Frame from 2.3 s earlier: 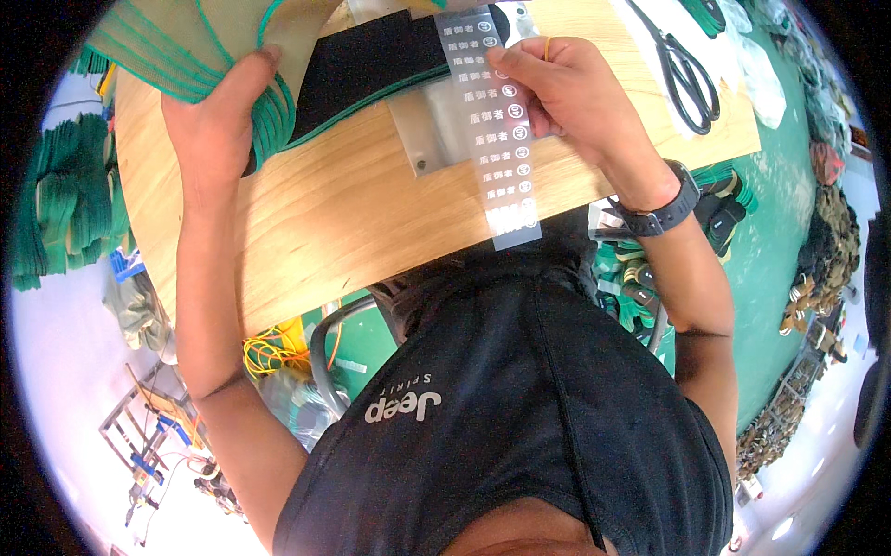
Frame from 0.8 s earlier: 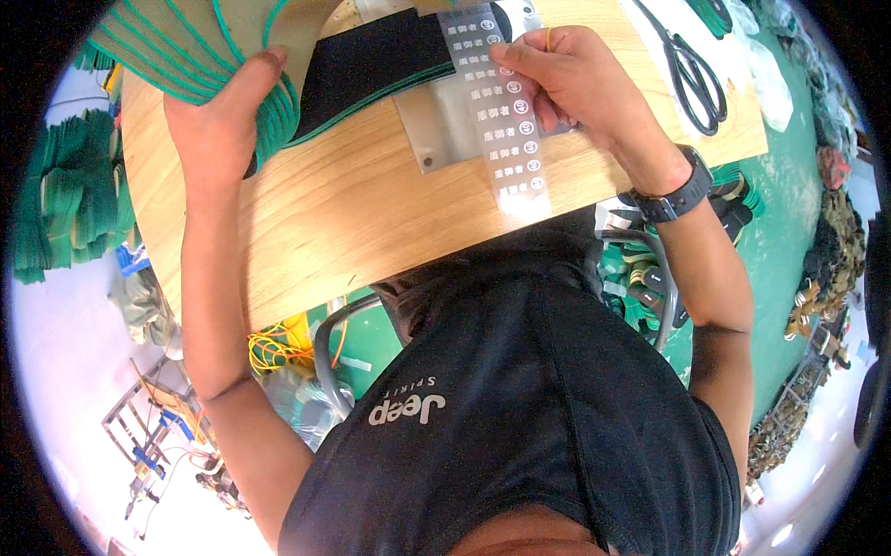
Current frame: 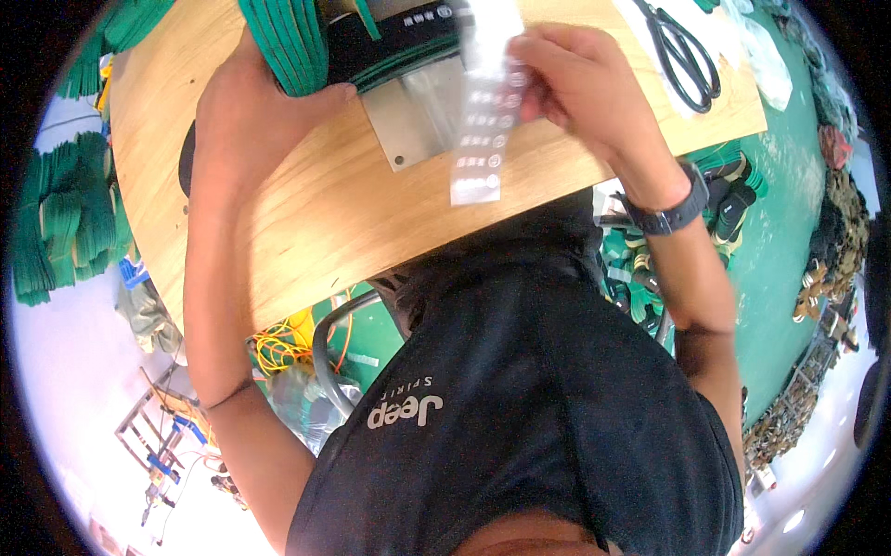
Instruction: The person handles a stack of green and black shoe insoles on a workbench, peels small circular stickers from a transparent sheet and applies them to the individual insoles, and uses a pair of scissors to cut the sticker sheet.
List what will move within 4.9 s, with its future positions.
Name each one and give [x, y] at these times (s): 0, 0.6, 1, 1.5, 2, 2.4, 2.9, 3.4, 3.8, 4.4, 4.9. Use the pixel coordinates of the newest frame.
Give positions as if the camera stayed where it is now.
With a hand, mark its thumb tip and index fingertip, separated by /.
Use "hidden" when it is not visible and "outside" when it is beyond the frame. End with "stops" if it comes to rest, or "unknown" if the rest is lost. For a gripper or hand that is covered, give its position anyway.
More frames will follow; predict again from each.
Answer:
stack of green and black insoles: [299, 53] [211, 96] [210, 95] [297, 58] [314, 50] [200, 95] [198, 93] [210, 91] [197, 88] [205, 78] [203, 66]
transparent sticker sheet: [487, 100] [471, 98] [479, 100] [474, 110] [511, 76] [466, 94] [476, 89] [473, 88] [475, 90] [468, 91] [471, 106]
left hand: [345, 86]/[318, 47] [229, 73]/[210, 53] [228, 75]/[202, 46] [328, 79]/[288, 19] [325, 80]/[295, 40] [224, 84]/[190, 60] [219, 71]/[191, 56] [227, 75]/[196, 55] [233, 73]/[202, 56] [248, 71]/[226, 66] [250, 77]/[227, 68]
right hand: [508, 41]/[507, 71] [470, 46]/[489, 80] [470, 45]/[489, 77] [470, 50]/[493, 83] [541, 20]/[543, 53] [463, 44]/[488, 79] [468, 44]/[494, 76] [477, 38]/[493, 72] [464, 40]/[493, 72] [468, 35]/[495, 76] [481, 49]/[496, 85]

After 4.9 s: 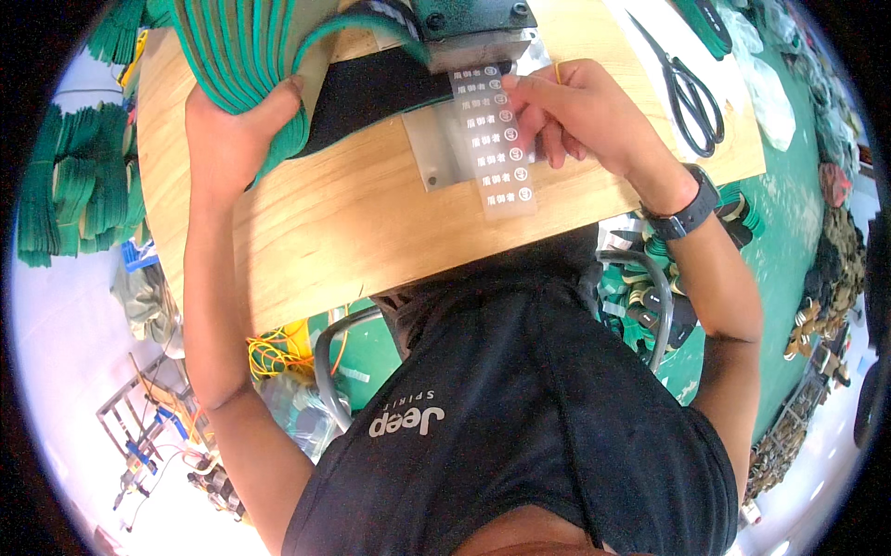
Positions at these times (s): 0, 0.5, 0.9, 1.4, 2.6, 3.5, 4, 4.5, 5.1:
stack of green and black insoles: [258, 63] [310, 62] [269, 88] [204, 90] [188, 186] stops
single black insole with white logo: [369, 100] [360, 99] [349, 117] [333, 144] [364, 168] [351, 213] stops
transparent sticker sheet: [493, 133] [495, 129] [650, 91] [629, 78] [639, 104] stops
black scissors: [686, 90] [686, 90] [686, 90] [686, 90] hidden [512, 286] [482, 317] [497, 300] [498, 302]
left hand: [291, 81]/[267, 69] [327, 93]/[304, 70] [297, 130]/[278, 107] [223, 175]/[197, 139] [389, 174]/[389, 121] [411, 215]/[414, 164] [410, 220]/[409, 166] [409, 219]/[402, 172] [406, 220]/[414, 168]
right hand: [508, 82]/[518, 117] [507, 75]/[513, 103] [666, 58]/[662, 57] [666, 76]/[672, 58] unknown

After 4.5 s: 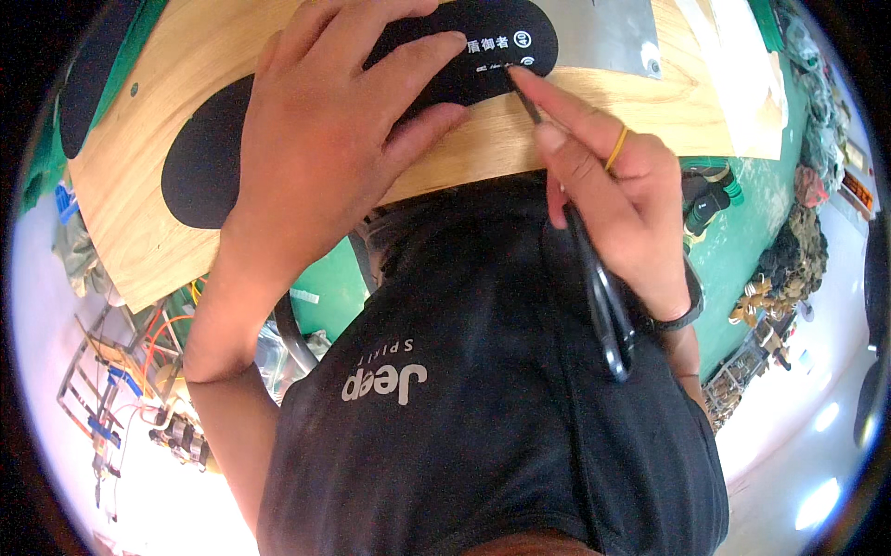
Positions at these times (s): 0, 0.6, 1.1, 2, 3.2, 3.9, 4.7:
single black insole with white logo: [362, 89] [361, 86] [359, 89] [355, 96] [360, 88] [352, 105] [359, 98]
black scissors: [576, 236] [580, 239] [543, 253] [542, 253] [576, 227] [549, 245] [571, 226]
left hand: [443, 105]/[458, 36] [434, 108]/[470, 37] [438, 112]/[470, 37] [442, 110]/[470, 35] [438, 117]/[473, 45] [443, 115]/[471, 42] [399, 107]/[448, 50]
right hand: [544, 136]/[509, 87] [533, 141]/[494, 91] [524, 143]/[485, 92] [527, 145]/[491, 97] [544, 144]/[514, 91] [543, 165]/[513, 117] [545, 151]/[519, 101]

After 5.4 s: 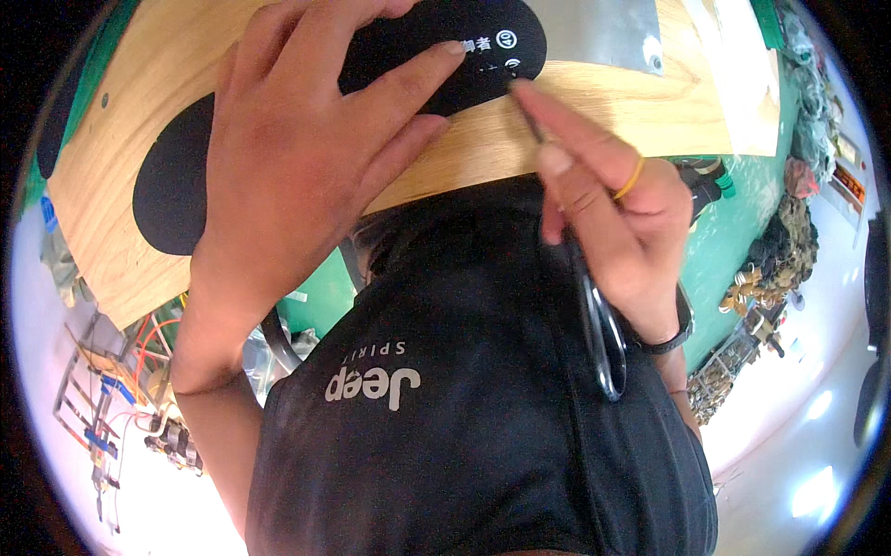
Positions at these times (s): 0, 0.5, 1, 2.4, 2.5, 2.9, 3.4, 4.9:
single black insole with white logo: [337, 95] [332, 97] [333, 101] [321, 120] [321, 125] [320, 126] [320, 130] [322, 120]
black scissors: [578, 257] [573, 245] [547, 273] [576, 260] [571, 283] [550, 292] [560, 273] [554, 281]
left hand: [414, 118]/[467, 43] [409, 113]/[445, 46] [405, 118]/[433, 54] [436, 132]/[472, 50] [441, 140]/[479, 55] [431, 129]/[476, 52] [434, 148]/[471, 59] [431, 143]/[458, 54]
right hand: [553, 152]/[522, 106] [541, 154]/[509, 100] [536, 160]/[507, 107] [546, 184]/[517, 131] [546, 189]/[519, 136] [529, 193]/[498, 141] [533, 194]/[496, 140] [525, 190]/[490, 139]

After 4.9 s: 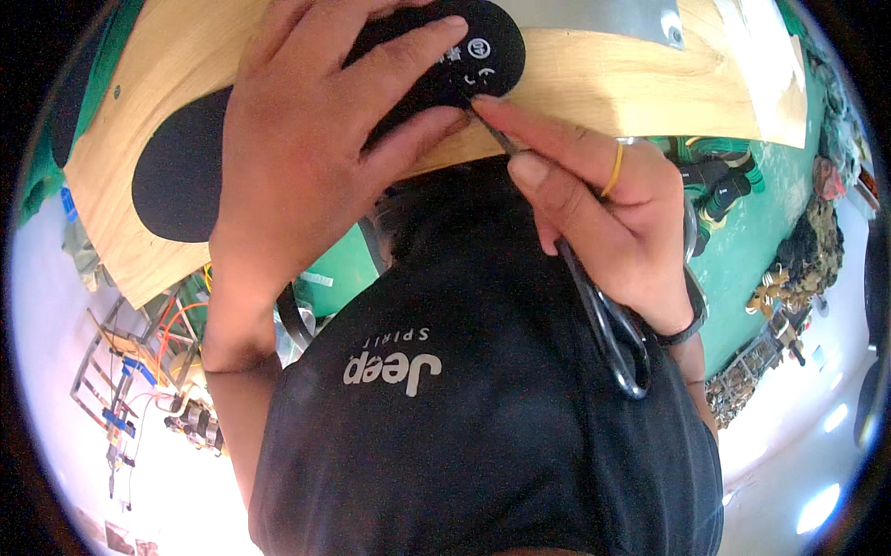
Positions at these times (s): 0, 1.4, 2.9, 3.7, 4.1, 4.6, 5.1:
single black insole with white logo: [326, 97] [324, 101] [322, 94] [319, 105] [319, 102] [319, 107] [313, 111]
black scissors: [571, 261] [565, 260] [587, 233] [586, 242] [578, 238] [564, 258] [572, 242]
left hand: [439, 118]/[460, 26] [429, 111]/[456, 24] [405, 96]/[430, 20] [441, 107]/[459, 17] [434, 105]/[457, 18] [425, 113]/[427, 30] [429, 106]/[443, 22]
right hand: [538, 164]/[500, 112] [539, 158]/[500, 103] [557, 143]/[525, 86] [562, 143]/[533, 86] [550, 144]/[516, 89] [537, 150]/[502, 93] [540, 147]/[505, 86]

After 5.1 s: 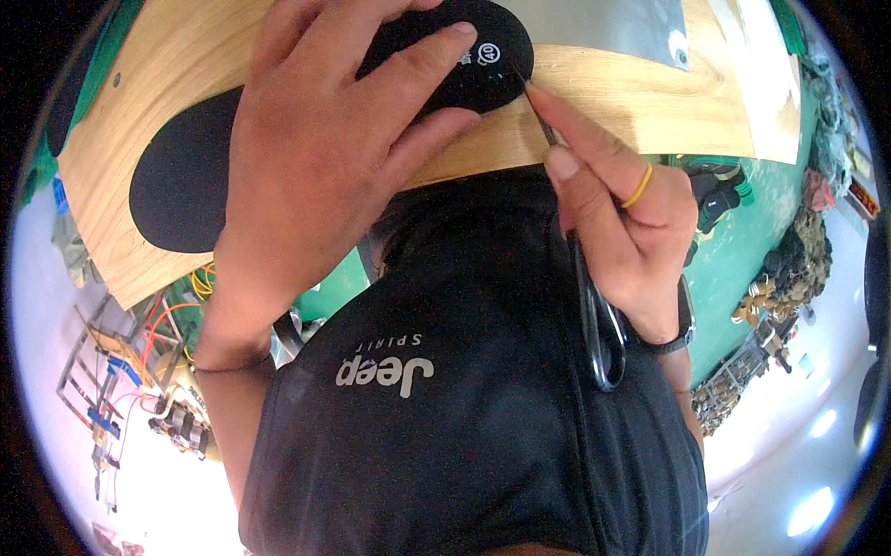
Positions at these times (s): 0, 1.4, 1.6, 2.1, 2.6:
single black insole with white logo: [329, 103] [319, 110] [348, 126] [144, 120] hidden
black scissors: [578, 250] [653, 216] [740, 238] [782, 126] [765, 75]
left hand: [447, 107]/[471, 24] [440, 136]/[482, 72] [396, 148]/[389, 67] [103, 98]/[80, 102] unknown
right hand: [555, 156]/[525, 94] [676, 146]/[677, 92] [785, 184]/[794, 144] [798, 74]/[797, 57] unknown

